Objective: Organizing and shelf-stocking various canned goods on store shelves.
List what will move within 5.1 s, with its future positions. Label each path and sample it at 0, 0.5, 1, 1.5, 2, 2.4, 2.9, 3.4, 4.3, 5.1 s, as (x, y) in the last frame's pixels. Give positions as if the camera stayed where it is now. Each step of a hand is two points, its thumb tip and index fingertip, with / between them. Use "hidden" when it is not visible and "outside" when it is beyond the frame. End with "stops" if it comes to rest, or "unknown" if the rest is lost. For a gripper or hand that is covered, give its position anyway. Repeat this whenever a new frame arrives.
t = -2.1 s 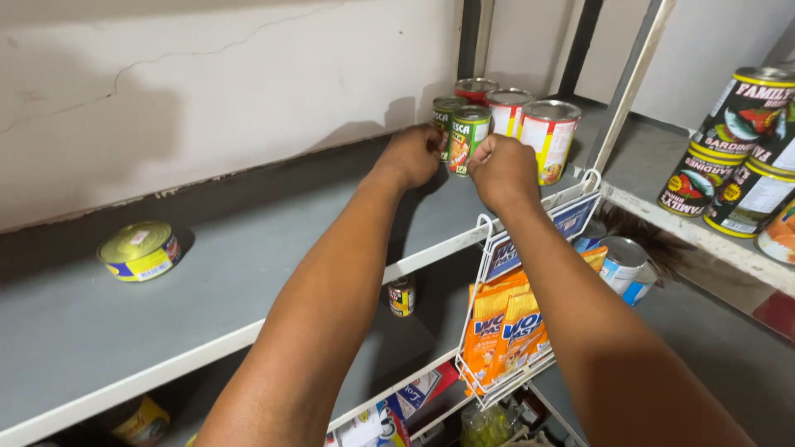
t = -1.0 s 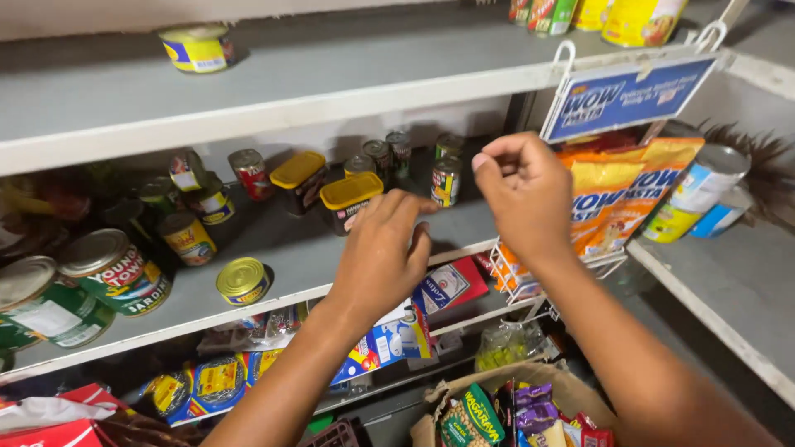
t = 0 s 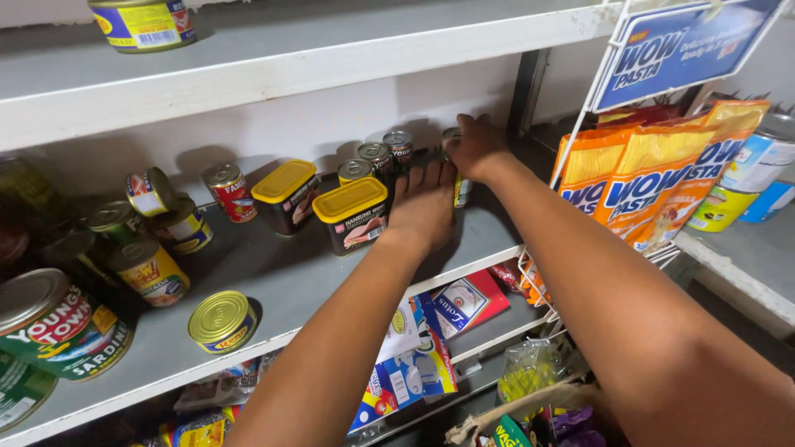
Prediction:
green Fresca tuna can: (453, 143) (459, 150) (481, 155) (615, 53) outside outside outside stops
small black and yellow can: (461, 190) (461, 190) (461, 190) (461, 190) (461, 190) (461, 190) (461, 190) (461, 190) (447, 217) (444, 209)
left hand: (444, 218)/(451, 170) (441, 187)/(441, 156) (456, 210)/(440, 183) (444, 225)/(446, 187) (441, 239)/(440, 191) (439, 241)/(438, 191) (435, 229)/(434, 193) (366, 236)/(358, 188) (389, 209)/(381, 179) (412, 174)/(410, 157)
right hand: (446, 142)/(461, 118) (449, 156)/(466, 153) (470, 166)/(490, 159) outside outside outside outside (448, 210)/(460, 176) (447, 220)/(461, 194) (438, 216)/(454, 189)

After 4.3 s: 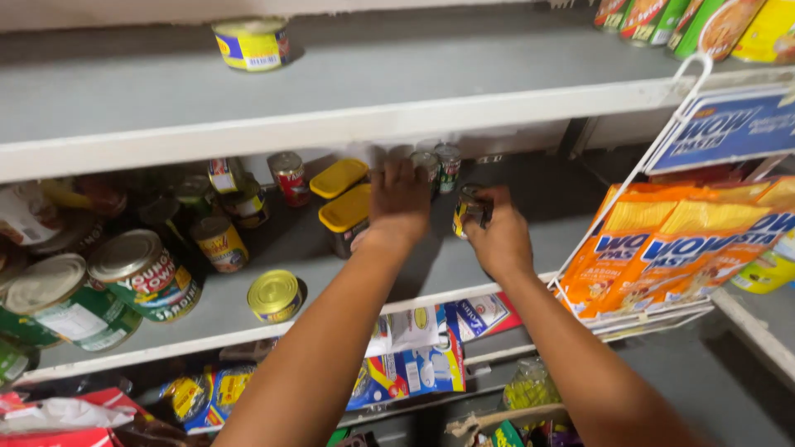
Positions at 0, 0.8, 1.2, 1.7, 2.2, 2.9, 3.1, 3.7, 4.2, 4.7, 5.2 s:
small black and yellow can: (468, 214) (468, 206) (486, 204) (589, 184) outside outside outside outside stops
small green Young's Town can: (425, 169) hidden hidden (517, 158) outside outside outside outside outside outside outside
left hand: (417, 197)/(414, 169) (443, 168)/(443, 152) (459, 180)/(456, 151) (530, 172)/(515, 125) outside outside outside outside outside outside outside
right hand: (468, 216)/(485, 194) (461, 211)/(480, 188) (477, 211)/(500, 192) (566, 208)/(603, 161) outside outside outside outside outside outside outside

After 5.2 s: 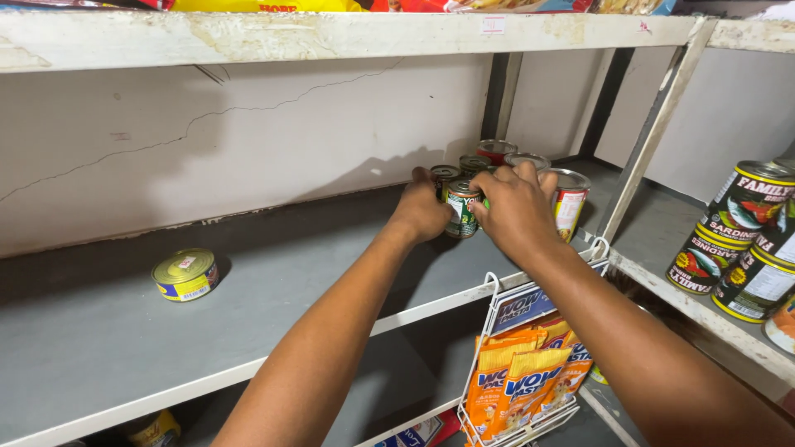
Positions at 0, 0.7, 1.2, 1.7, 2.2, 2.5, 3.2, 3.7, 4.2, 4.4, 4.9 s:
small green Young's Town can: hidden hidden hidden hidden (360, 317) (360, 317) (360, 317) (360, 317) (356, 303) (354, 306) (351, 344)
large green Young's Town sardine can: outside outside outside outside outside outside outside outside (59, 444) outside outside
left hand: (450, 209)/(428, 176) (463, 229)/(431, 186) (465, 227)/(435, 186) (465, 226)/(436, 192) (439, 254)/(426, 235) (396, 333)/(387, 309) outside/(252, 430) (168, 444)/(168, 404) (90, 436)/(31, 427) (90, 431)/(35, 427) outside/(101, 446)
right hand: (472, 209)/(475, 188) (525, 262)/(520, 237) (521, 261)/(514, 242) (521, 259)/(512, 251) (526, 260)/(525, 243) (470, 346)/(473, 322) (378, 356)/(387, 335) (370, 299)/(377, 266) (355, 294)/(370, 279) (355, 292)/(369, 287) (356, 323)/(376, 315)

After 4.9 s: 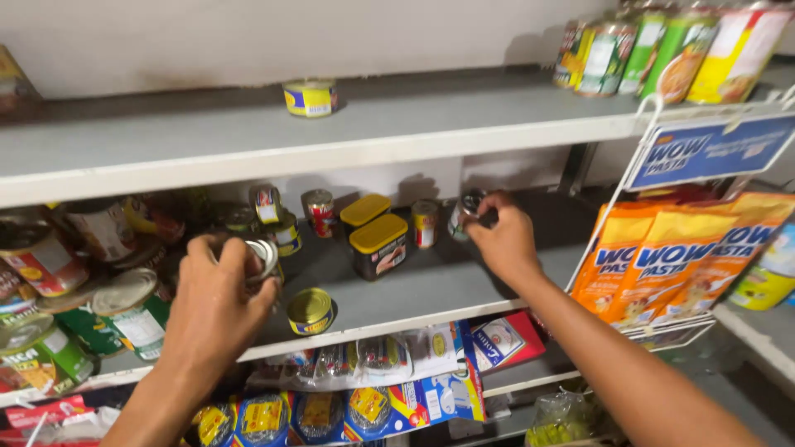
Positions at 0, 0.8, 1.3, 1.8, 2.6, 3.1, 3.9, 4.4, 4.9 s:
small green Young's Town can: (467, 215) (695, 20) (646, 64) (649, 61) (654, 68) stops
large green Young's Town sardine can: (255, 273) (480, 71) (401, 26) (418, 32) (520, 45) (525, 70) (529, 63) (531, 58) (534, 48)
left hand: (271, 281)/(248, 264) (494, 150)/(435, 86) (439, 95)/(376, 32) (449, 85)/(394, 23) (545, 33)/outside (552, 50)/(525, 28) (554, 47)/(527, 18) (560, 36)/(517, 0) outside
right hand: (462, 218)/(484, 212) (658, 52)/(703, 32) (625, 74)/(654, 48) (630, 69)/(661, 44) (697, 87)/(746, 57) (687, 55)/(719, 27) (641, 67)/(654, 49) (648, 72)/(665, 53) (678, 56)/(707, 44)

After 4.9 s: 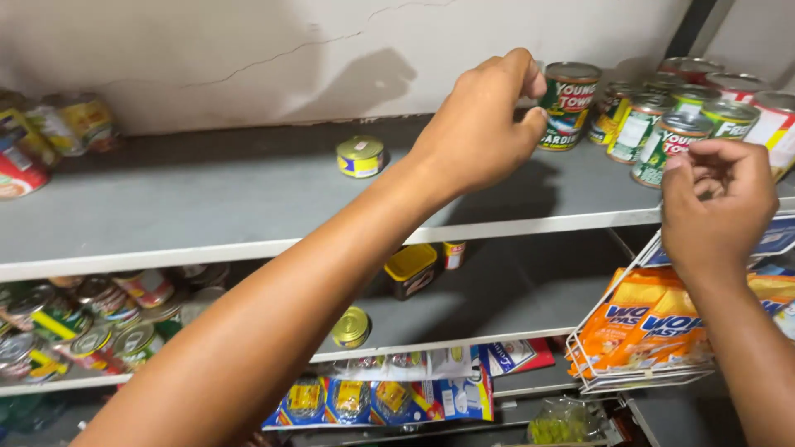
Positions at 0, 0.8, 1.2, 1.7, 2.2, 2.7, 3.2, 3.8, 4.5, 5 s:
large green Young's Town sardine can: (211, 316) (211, 316) (211, 316) (203, 312) (224, 311) (237, 339) (345, 362) (580, 185) (581, 131) (581, 130)
left hand: (537, 118)/(527, 91) (236, 389)/(239, 367) (171, 337)/(155, 311) (174, 299)/(161, 286) (180, 292)/(156, 283) (185, 304)/(149, 288) (253, 329)/(228, 300) (539, 236)/(515, 163) (576, 164)/(547, 119) (576, 158)/(550, 125)
right hand: (674, 156)/(698, 151) (332, 354)/(340, 338) (206, 326)/(209, 293) (190, 324)/(214, 288) (212, 316)/(242, 290) (232, 353)/(264, 318) (347, 377)/(395, 330) (573, 187)/(647, 139) (567, 144)/(617, 110) (567, 141)/(620, 104)

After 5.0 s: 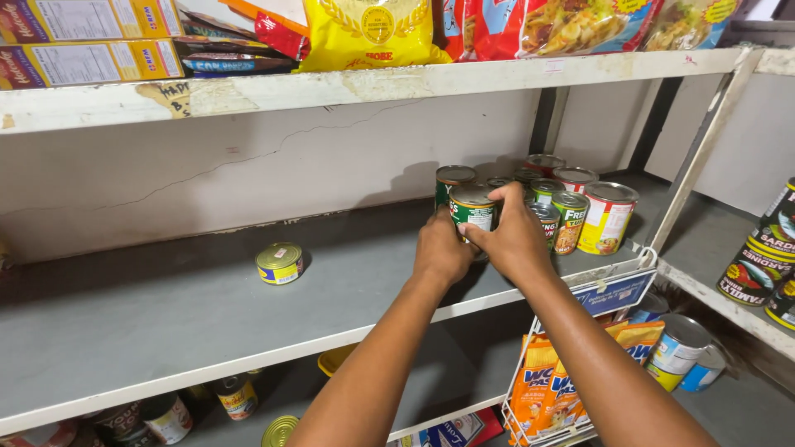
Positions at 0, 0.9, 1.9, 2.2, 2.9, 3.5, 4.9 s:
large green Young's Town sardine can: (473, 217) (474, 212) (478, 213) (485, 215) (445, 256) hidden hidden
small red and yellow can: (5, 434) (5, 434) (5, 434) (5, 434) (5, 434) (5, 434) (155, 430)
left hand: (475, 240)/(449, 212) (476, 239)/(453, 212) (484, 241)/(458, 219) (484, 246)/(462, 223) (265, 427)/(259, 372) outside outside/(69, 442)
right hand: (464, 227)/(499, 194) (465, 222)/(496, 189) (489, 226)/(501, 189) (511, 231)/(515, 198) (293, 402)/(299, 360) outside/(60, 440) (150, 446)/(169, 391)

